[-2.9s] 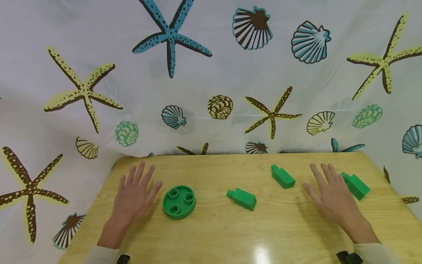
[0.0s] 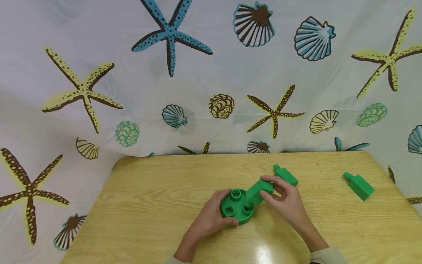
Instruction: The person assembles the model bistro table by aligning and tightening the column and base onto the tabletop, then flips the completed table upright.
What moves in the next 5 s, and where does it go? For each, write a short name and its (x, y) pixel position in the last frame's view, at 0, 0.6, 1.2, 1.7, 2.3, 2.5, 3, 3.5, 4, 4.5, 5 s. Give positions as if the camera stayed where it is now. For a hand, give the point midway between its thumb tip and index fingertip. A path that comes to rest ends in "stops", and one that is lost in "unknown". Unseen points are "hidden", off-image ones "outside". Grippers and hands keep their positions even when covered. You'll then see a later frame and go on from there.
green square leg with threaded tip: (258, 193) (254, 197) (254, 200) (252, 202) (252, 205) (252, 205) (247, 205) (245, 206) (243, 202) (246, 199) (249, 200)
right hand: (245, 181) (241, 183) (237, 188) (236, 190) (236, 194) (237, 193) (233, 195) (230, 195) (230, 193) (229, 188) (235, 188)

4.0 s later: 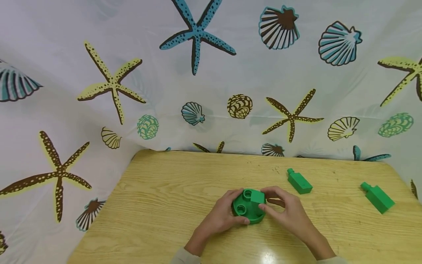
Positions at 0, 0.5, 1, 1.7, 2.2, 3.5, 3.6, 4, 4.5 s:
green square leg with threaded tip: (256, 202) (258, 199) (262, 200) (264, 204) (264, 205) (265, 204) (265, 204) (261, 206) (246, 206)
right hand: (243, 192) (242, 187) (248, 187) (251, 192) (248, 194) (280, 174) (281, 175) (280, 177) (285, 176)

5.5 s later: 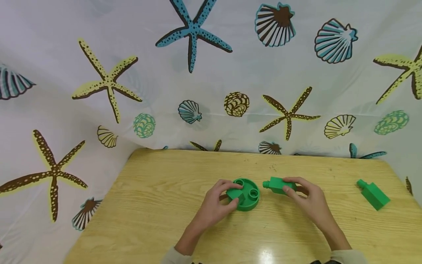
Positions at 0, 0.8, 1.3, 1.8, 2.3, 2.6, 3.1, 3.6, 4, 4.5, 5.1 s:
green round tabletop with three sockets: (244, 195) (248, 199) (248, 200) stops
green square leg with threaded tip: (280, 186) (268, 194) (265, 196) (265, 195) (264, 196) (264, 197) (264, 198) (262, 199) (258, 198) (257, 197) (257, 195)
right hand: (265, 178) (253, 182) (250, 185) (248, 184) (244, 185) (246, 185) (249, 187) (249, 189) (241, 189) (244, 186) (240, 182)

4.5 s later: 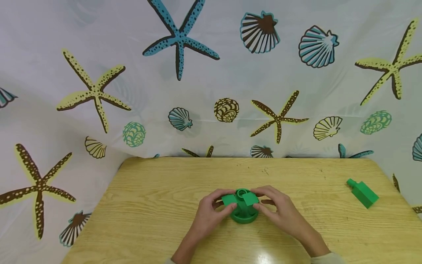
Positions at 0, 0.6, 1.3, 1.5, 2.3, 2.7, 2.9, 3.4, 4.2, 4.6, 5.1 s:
green square leg with threaded tip: (231, 202) (231, 203) (231, 203) (231, 203) (231, 203) (231, 203) (231, 203) (230, 202) (233, 194) (240, 189) (246, 190)
green square leg with threaded tip: (249, 202) (250, 201) (256, 200) (258, 201) (257, 204) (256, 205) (257, 205) (258, 206) (254, 212) (239, 214) (231, 205)
left hand: (223, 191) (223, 191) (223, 191) (223, 191) (223, 192) (223, 191) (223, 190) (247, 197) (243, 203) (233, 206) (225, 195)
right hand: (237, 192) (233, 188) (241, 189) (245, 190) (239, 194) (240, 194) (241, 194) (277, 175) (339, 177) (345, 185) (341, 187)

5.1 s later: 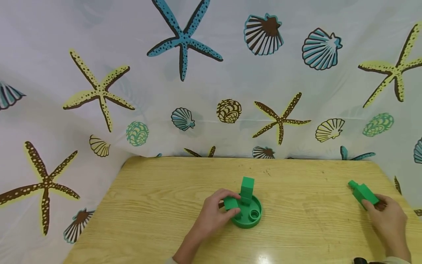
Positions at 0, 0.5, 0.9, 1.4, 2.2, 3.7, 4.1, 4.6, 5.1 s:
green square leg with threaded tip: (364, 194) (356, 185) (340, 182) (316, 179) (290, 186) (264, 202) (262, 202) (260, 205) (260, 205)
right hand: (343, 190) (334, 179) (319, 176) (301, 173) (276, 175) (250, 188) (247, 190) (243, 194) (247, 193)

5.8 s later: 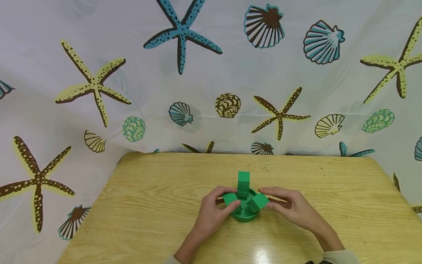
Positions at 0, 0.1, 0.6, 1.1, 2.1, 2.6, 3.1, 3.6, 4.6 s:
right hand: (247, 191) (248, 191) (243, 192) (237, 193) (235, 187) (243, 186) (243, 187) (246, 193) (241, 194)

